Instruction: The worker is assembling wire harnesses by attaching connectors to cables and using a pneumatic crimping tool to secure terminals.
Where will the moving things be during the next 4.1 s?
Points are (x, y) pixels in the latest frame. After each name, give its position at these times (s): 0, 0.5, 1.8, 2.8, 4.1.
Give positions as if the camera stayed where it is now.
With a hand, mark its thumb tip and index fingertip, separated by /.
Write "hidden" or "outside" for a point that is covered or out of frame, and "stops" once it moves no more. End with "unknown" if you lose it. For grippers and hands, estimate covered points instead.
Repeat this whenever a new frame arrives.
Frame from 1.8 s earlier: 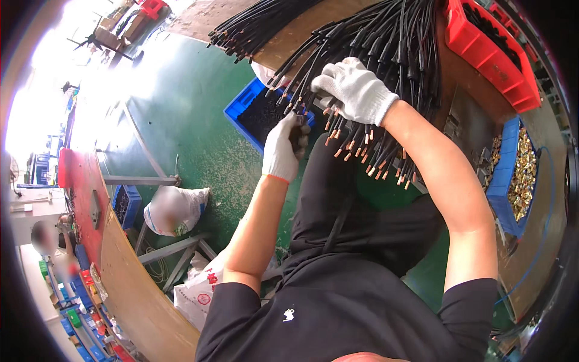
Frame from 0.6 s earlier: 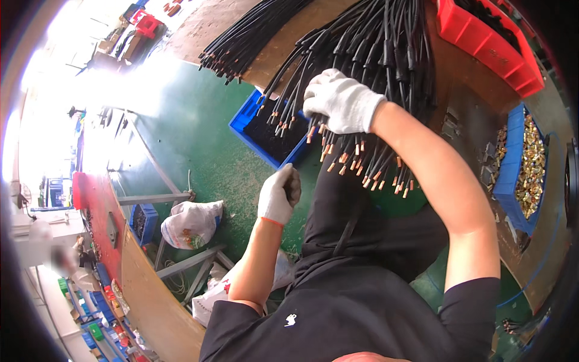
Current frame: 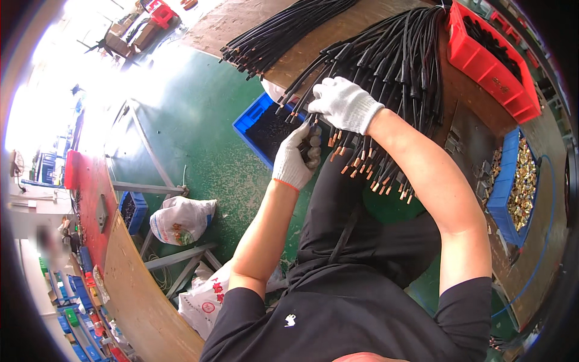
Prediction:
left hand: (305, 122)/(316, 130) (317, 120)/(322, 131) (308, 131)/(314, 145) (292, 112)/(301, 121) (282, 98)/(294, 111)
right hand: (324, 114)/(318, 109) (330, 114)/(322, 109) (330, 120)/(323, 116) (314, 106)/(301, 95) (306, 97)/(300, 86)

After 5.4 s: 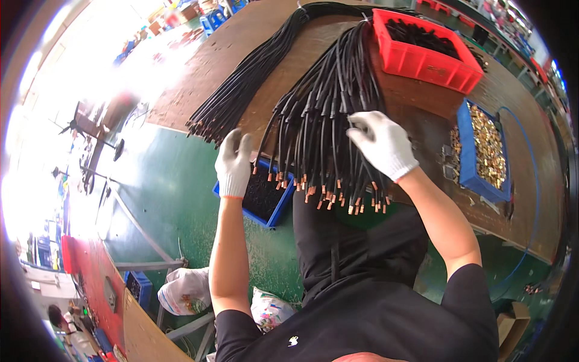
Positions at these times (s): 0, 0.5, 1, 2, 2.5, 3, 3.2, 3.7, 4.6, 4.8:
bundle of black cables with sleeves and copper tips: (327, 113) (338, 106) (334, 108) (354, 92) stops
left hand: (250, 137)/(242, 133) (297, 117)/(270, 121) (288, 131)/(266, 129) (415, 70)/(407, 49) (416, 63)/(410, 48) (373, 100)/(376, 93) (359, 157)/(357, 150) (380, 153)/(385, 140) (401, 147)/(398, 133) (403, 144)/(400, 131)
right hand: (354, 134)/(356, 122) (354, 165)/(370, 164) (334, 178)/(348, 180) (399, 188)/(406, 189) (395, 198)/(404, 195) (391, 173)/(390, 173) (365, 168)/(374, 173) (372, 166)/(379, 166) (460, 176)/(472, 168) (463, 176)/(475, 170)

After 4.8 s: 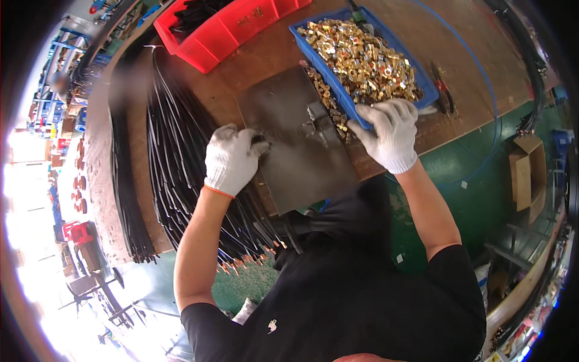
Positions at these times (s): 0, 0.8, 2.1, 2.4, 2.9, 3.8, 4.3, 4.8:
left hand: (265, 145)/(253, 134) (222, 163)/(219, 149) (248, 192)/(245, 174) (250, 167)/(251, 156) (254, 158)/(251, 148) (252, 155)/(252, 143) (254, 155)/(258, 137) (253, 153)/(259, 130)
right hand: (355, 123)/(362, 111) (337, 182)/(335, 174) (274, 176)/(275, 168) (312, 116)/(312, 108) (373, 46)/(367, 32) (378, 36)/(371, 30) (292, 124)/(283, 117) (289, 124)/(276, 124)

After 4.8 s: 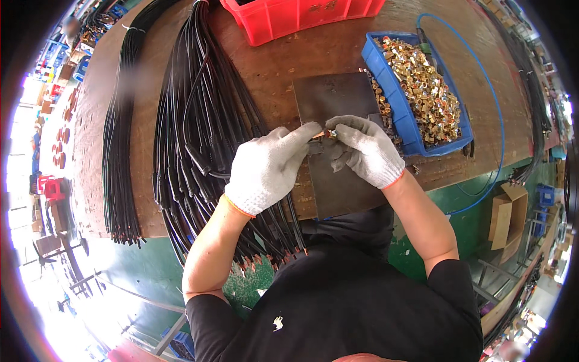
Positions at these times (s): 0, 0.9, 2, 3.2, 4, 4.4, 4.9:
single black cable with sleeve: (197, 158) (197, 158) (199, 148) (193, 144) (200, 141) (192, 152) (198, 146)
brass terminal: (330, 134) (325, 134) (310, 134) (309, 133) (316, 131) (308, 136) (315, 135)
pneumatic tool with green collar: (427, 52) (427, 52) (427, 52) (436, 54) (460, 56) (502, 72) (407, 84)
left hand: (302, 148)/(318, 125) (305, 151)/(315, 130) (301, 140)/(299, 137) (294, 140)/(292, 137) (300, 137)/(296, 136) (295, 143)/(294, 139) (298, 142)/(296, 140)
right hand: (347, 128)/(332, 123) (336, 130)/(326, 128) (321, 130)/(319, 125) (436, 51)/(441, 57) (452, 47)/(452, 46) (510, 52)/(505, 43) (401, 71)/(394, 47)

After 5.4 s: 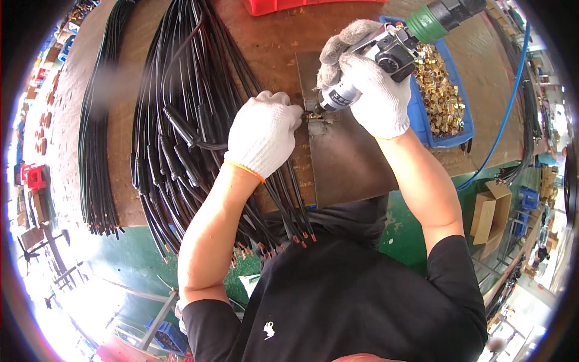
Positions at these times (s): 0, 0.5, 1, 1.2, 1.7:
pneumatic tool with green collar: (385, 59) (345, 56) (360, 66) (345, 60) (334, 69)
right hand: (348, 62)/(349, 35) (300, 96)/(295, 71) (315, 113)/(318, 82) (308, 106)/(305, 83) (293, 99)/(295, 79)

